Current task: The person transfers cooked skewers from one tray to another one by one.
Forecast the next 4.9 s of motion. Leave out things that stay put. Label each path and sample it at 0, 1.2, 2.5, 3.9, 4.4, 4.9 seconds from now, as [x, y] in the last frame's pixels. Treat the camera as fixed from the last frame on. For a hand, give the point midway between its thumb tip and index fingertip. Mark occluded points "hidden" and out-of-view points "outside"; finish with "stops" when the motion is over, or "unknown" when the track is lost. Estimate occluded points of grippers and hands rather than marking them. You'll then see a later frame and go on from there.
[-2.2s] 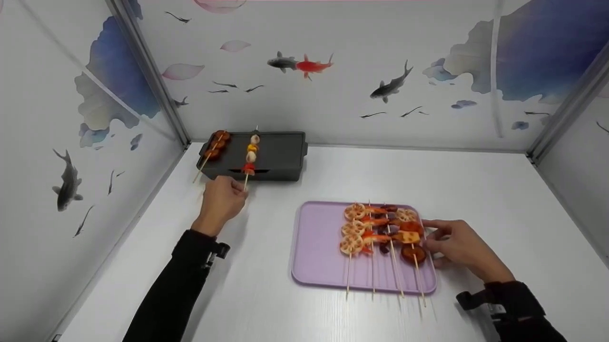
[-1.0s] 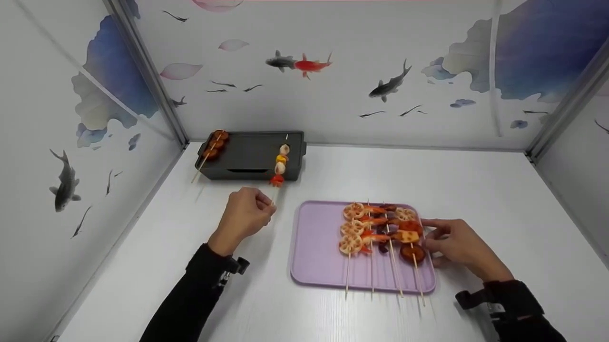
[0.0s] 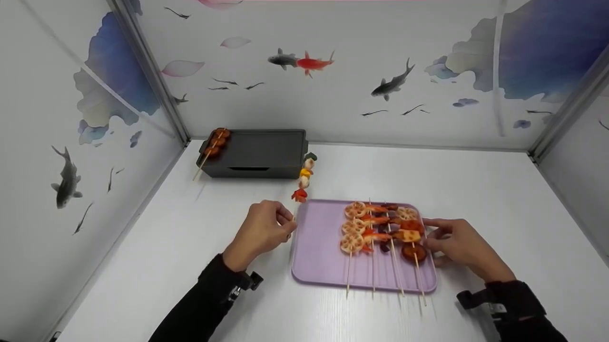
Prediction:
mixed vegetable skewer: [304, 181] [323, 209] [331, 229] [338, 230] stops
left hand: [298, 225] [315, 255] [327, 274] [341, 275] [339, 266] [333, 252]

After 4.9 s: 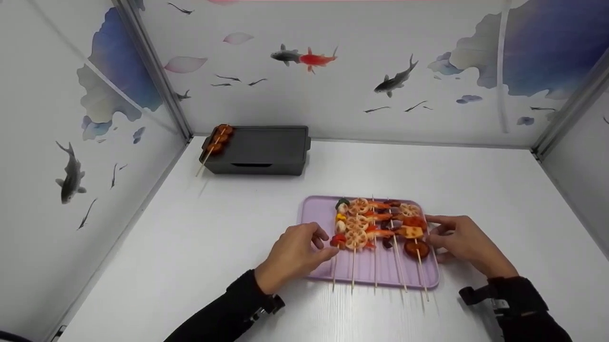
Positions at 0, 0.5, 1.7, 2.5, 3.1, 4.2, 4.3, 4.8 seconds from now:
left hand: [336, 248] [327, 227] [289, 183] [254, 165] [232, 158] [209, 161] stops

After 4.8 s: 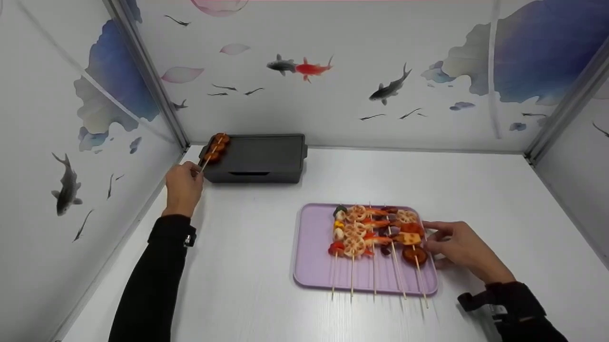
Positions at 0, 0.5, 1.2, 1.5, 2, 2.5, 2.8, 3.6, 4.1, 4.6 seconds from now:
skewer of three brown rounds: [217, 149] [218, 150] [218, 151] [218, 152] [217, 150] [219, 149] [221, 147] [236, 151] [247, 157] [256, 162]
left hand: [206, 172] [208, 175] [212, 180] [210, 180] [212, 181] [217, 181] [221, 183] [234, 189] [245, 196] [254, 204]

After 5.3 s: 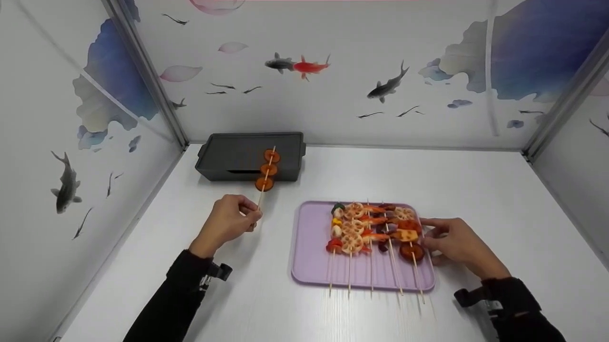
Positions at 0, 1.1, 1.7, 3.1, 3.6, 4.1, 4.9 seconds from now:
skewer of three brown rounds: [268, 170] [297, 193] [308, 210] [318, 225] stops
left hand: [265, 215] [290, 242] [303, 260] [316, 274] [318, 275] stops

